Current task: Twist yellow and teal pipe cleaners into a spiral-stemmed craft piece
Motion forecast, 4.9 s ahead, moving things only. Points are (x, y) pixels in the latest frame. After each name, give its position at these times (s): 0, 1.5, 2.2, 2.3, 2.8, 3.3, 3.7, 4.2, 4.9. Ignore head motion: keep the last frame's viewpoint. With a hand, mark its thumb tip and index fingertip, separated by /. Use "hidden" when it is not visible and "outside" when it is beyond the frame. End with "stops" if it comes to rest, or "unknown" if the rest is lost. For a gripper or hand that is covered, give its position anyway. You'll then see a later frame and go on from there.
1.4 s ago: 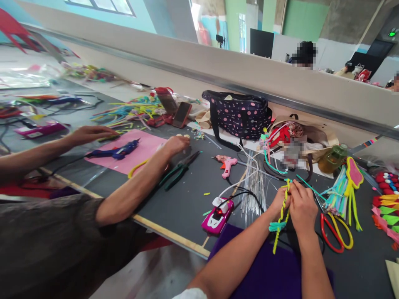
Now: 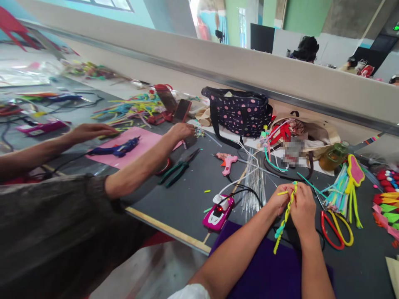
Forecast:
yellow and teal twisted pipe cleaner piece: (287, 214) (291, 216) (279, 210) (279, 211) (280, 212) (279, 212) (279, 213) (286, 208) (288, 208)
left hand: (299, 193)/(295, 195) (298, 187)/(297, 188) (299, 190)/(299, 192) (300, 191)/(300, 193) (301, 194)/(300, 195) (302, 194)/(300, 196) (301, 194)/(299, 197) (297, 188)/(298, 190) (284, 177)/(284, 178)
right hand: (292, 191)/(289, 188) (301, 190)/(301, 190) (305, 190)/(308, 188) (306, 189)/(308, 187) (308, 186)/(304, 189) (304, 187)/(304, 188) (301, 189)/(301, 190) (311, 187)/(310, 190) (314, 187)/(313, 191)

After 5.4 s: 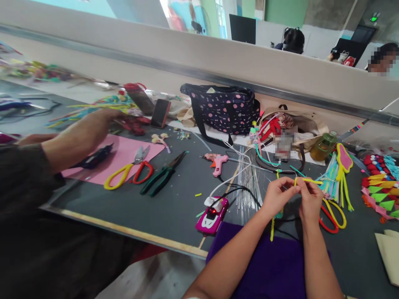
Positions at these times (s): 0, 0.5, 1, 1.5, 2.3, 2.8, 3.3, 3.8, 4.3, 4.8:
yellow and teal twisted pipe cleaner piece: (281, 202) (287, 208) stops
left hand: (301, 188)/(298, 188) (299, 183)/(296, 186) (294, 184)/(291, 185) (293, 183)/(292, 184) (292, 183)/(290, 184) (292, 183)/(291, 184) (294, 184)/(291, 184) (291, 181)/(288, 182) (291, 182)/(290, 183) (285, 177)/(281, 181)
right hand: (299, 180)/(298, 182) (302, 179)/(302, 182) (297, 181)/(296, 184) (296, 180)/(296, 181) (299, 180)/(299, 183) (303, 180)/(303, 185) (306, 179)/(310, 179) (296, 183)/(297, 183) (298, 180)/(300, 178) (319, 180)/(310, 181)

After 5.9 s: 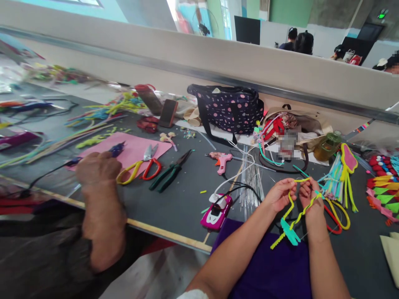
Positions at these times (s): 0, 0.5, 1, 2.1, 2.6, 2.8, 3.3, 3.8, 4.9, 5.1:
yellow and teal twisted pipe cleaner piece: (293, 216) (292, 212) (292, 213) (293, 214) (290, 212) (281, 209) (276, 206) (275, 206) (285, 205) (287, 205)
left hand: (297, 184)/(294, 184) (293, 179)/(292, 180) (298, 182)/(294, 183) (299, 184)/(297, 186) (300, 187)/(298, 188) (300, 188)/(298, 189) (301, 194)/(300, 193) (300, 193)/(300, 193) (279, 171)/(282, 171) (277, 168)/(280, 171)
right hand: (308, 176)/(310, 184) (296, 182)/(298, 177) (298, 179)/(298, 179) (299, 179)/(299, 181) (300, 180)/(301, 180) (301, 180)/(301, 183) (301, 182)/(300, 186) (301, 181)/(301, 187) unknown

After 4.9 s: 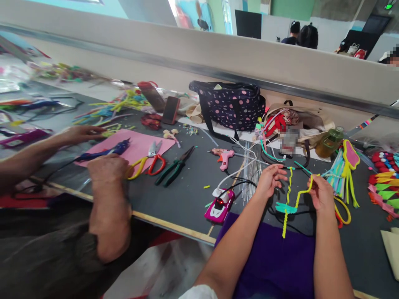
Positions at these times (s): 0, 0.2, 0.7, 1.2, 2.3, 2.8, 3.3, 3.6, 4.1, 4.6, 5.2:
yellow and teal twisted pipe cleaner piece: (286, 200) (288, 200) (290, 199) (291, 199) (291, 190) (289, 191) (292, 195) (295, 199) (292, 199) (289, 202) (291, 204)
left hand: (280, 167)/(283, 167) (278, 164)/(281, 167) (277, 163)/(281, 165) (295, 176)/(296, 174) (289, 165)/(292, 168) (278, 164)/(281, 165) (285, 169)/(286, 168) (287, 169)/(286, 169) (288, 171)/(286, 172) (289, 174)/(288, 173) (291, 175)/(292, 177)

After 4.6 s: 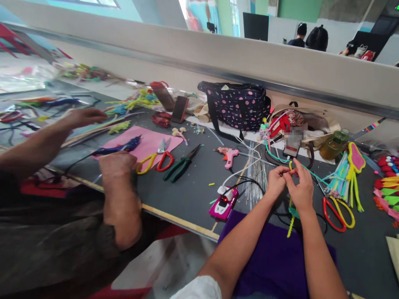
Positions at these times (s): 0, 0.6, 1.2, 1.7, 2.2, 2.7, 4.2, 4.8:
right hand: (287, 174)/(293, 161) (292, 172)/(292, 170) (303, 171)/(301, 170) (305, 172)/(302, 172) (301, 173)/(299, 174) (297, 173)/(296, 175) (301, 173)/(298, 171) (303, 169)/(302, 168)

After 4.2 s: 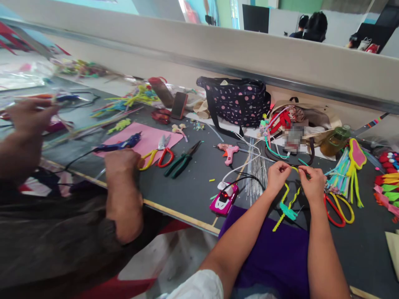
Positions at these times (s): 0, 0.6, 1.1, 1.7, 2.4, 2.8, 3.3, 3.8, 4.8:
left hand: (290, 168)/(290, 170) (299, 172)/(296, 175) (301, 174)/(297, 176) (299, 173)/(296, 175) (291, 171)/(290, 170) (291, 171)/(290, 169) (294, 172)/(294, 173) (293, 173)/(293, 176) (293, 170)/(291, 172)
right hand: (301, 169)/(298, 168) (303, 165)/(302, 165) (299, 164)/(299, 165) (292, 165)/(292, 161) (288, 161)/(282, 155) (295, 163)/(292, 164) (298, 168)/(298, 165) (298, 168)/(296, 168) (298, 167)/(299, 169)

